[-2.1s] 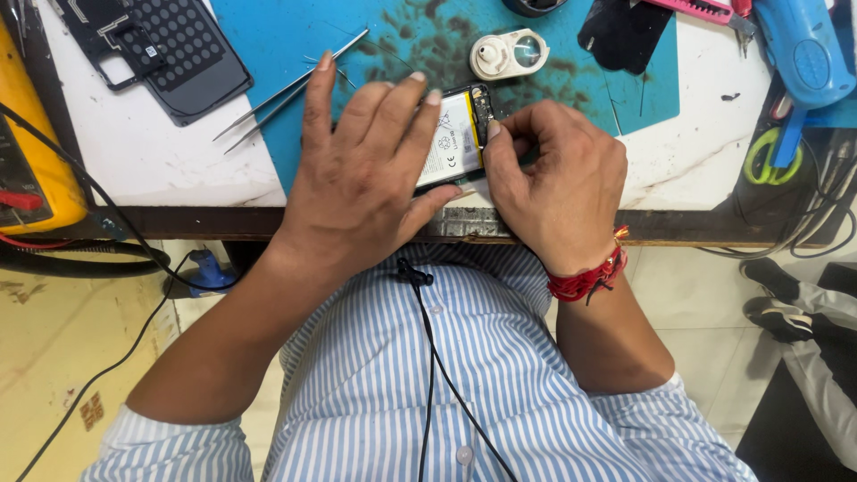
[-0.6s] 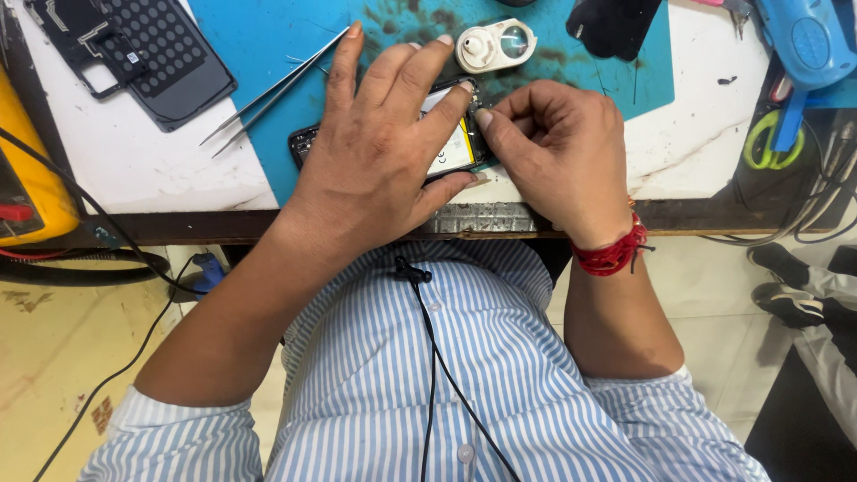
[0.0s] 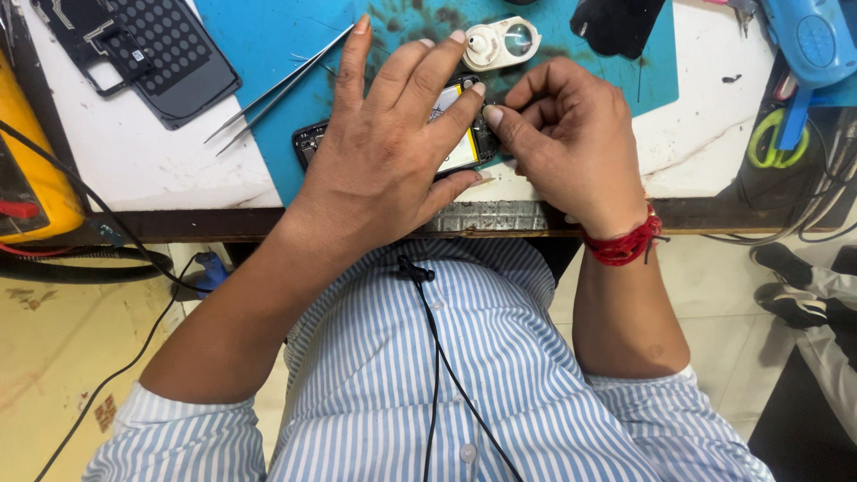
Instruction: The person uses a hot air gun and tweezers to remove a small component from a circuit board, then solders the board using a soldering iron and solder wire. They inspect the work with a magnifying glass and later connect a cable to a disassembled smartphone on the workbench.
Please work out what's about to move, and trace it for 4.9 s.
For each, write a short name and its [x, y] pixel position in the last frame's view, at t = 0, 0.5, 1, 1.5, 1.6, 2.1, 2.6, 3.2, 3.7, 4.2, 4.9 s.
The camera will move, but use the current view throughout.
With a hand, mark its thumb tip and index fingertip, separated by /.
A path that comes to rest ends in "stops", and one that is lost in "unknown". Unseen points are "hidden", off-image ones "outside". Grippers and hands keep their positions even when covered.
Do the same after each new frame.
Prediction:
left hand: [474, 180]/[464, 94] [479, 178]/[467, 92] [482, 176]/[468, 93] [488, 170]/[475, 87] [488, 171]/[475, 89] [479, 168]/[472, 97] [480, 169]/[474, 96] [479, 172]/[480, 103] [469, 169]/[476, 97] [464, 190]/[435, 105] [418, 164]/[438, 119]
right hand: [494, 110]/[515, 112] [494, 112]/[516, 111] [496, 113]/[514, 117] [497, 108]/[519, 103] [497, 113]/[519, 108] [508, 140]/[509, 120] [499, 155]/[494, 120] [514, 168]/[502, 116] [502, 181]/[520, 155] [535, 151]/[526, 112] [497, 168]/[485, 135]

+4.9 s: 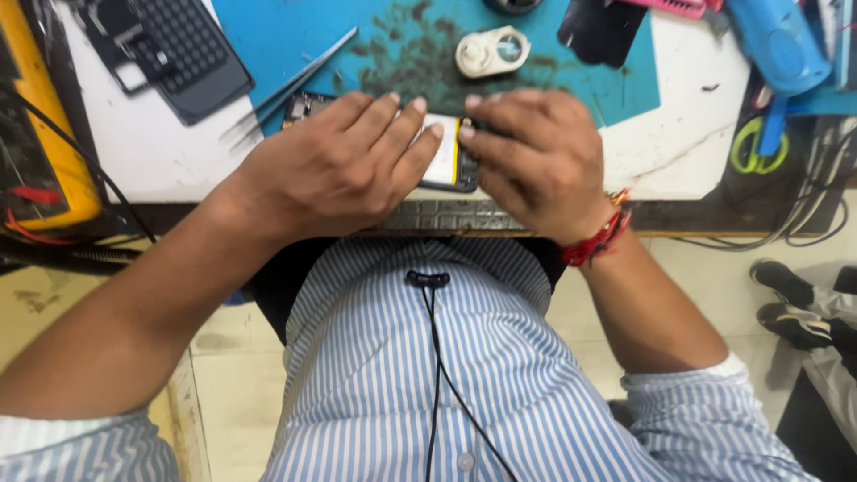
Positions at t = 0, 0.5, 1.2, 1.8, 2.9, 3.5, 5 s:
opened smartphone with exposed white battery: [383, 142] [370, 168] [403, 179] [402, 175] [404, 182] [405, 180] [431, 166]
left hand: [405, 162]/[423, 119] [422, 260]/[427, 239] [407, 275]/[414, 273] [401, 277]/[405, 273] [412, 278]/[423, 266] [412, 274]/[424, 264] [448, 230]/[488, 195]
right hand: [479, 166]/[467, 133] [452, 225]/[449, 205] [449, 260]/[454, 265] [444, 266]/[441, 265] [457, 265]/[457, 236] [457, 253]/[454, 256] [515, 267]/[553, 252]

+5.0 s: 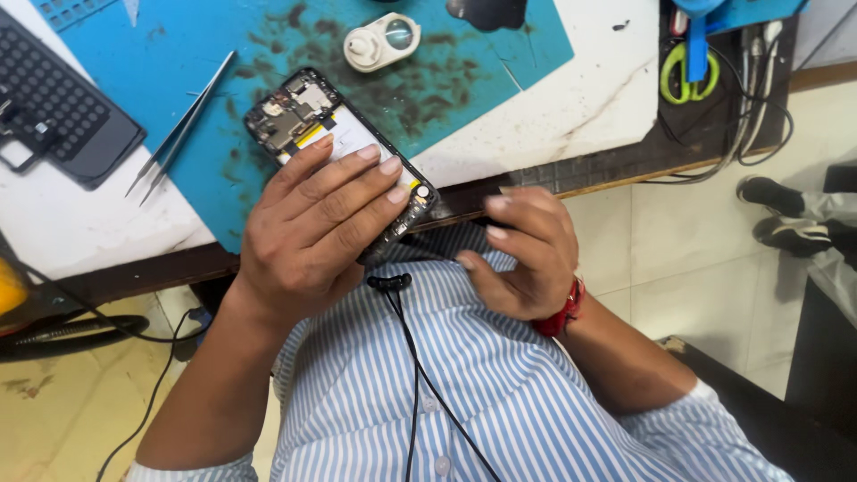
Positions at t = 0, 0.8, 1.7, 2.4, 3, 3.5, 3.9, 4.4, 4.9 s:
opened smartphone with exposed white battery: [341, 163] [317, 135] stops
bunch of white charging cables: hidden [687, 196] [725, 268] [630, 319] [553, 111] [432, 172] [415, 176] [518, 216] [573, 244]
left hand: [370, 228]/[401, 185] [390, 178]/[402, 130] [605, 321]/[607, 234] [612, 424]/[602, 406] [495, 359]/[512, 317] [429, 198]/[451, 154] [413, 203]/[437, 169] [488, 272]/[482, 251] [519, 329]/[547, 274]
right hand: [463, 250]/[492, 230] [678, 176]/[713, 173] [685, 271]/[658, 268] [706, 343]/[660, 324] [535, 144]/[510, 159] [428, 250]/[436, 266] [421, 247]/[427, 222] [509, 214]/[492, 204] [588, 253]/[597, 232]

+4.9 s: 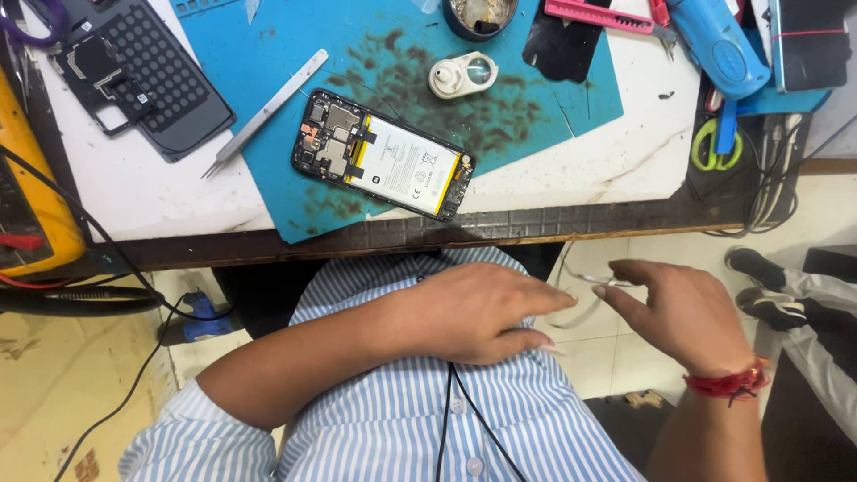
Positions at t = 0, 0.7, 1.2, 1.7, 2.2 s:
opened smartphone with exposed white battery: [383, 155] [373, 154] [379, 138] [383, 133] [385, 128]
left hand: [543, 348]/[572, 300] [344, 241]/[338, 223] [368, 184]/[323, 120] [370, 186]/[323, 116] [360, 189]/[305, 113]
right hand: [604, 289]/[613, 271] [403, 210]/[407, 132] [376, 164]/[349, 107] [377, 163]/[347, 98] [421, 133]/[388, 82]

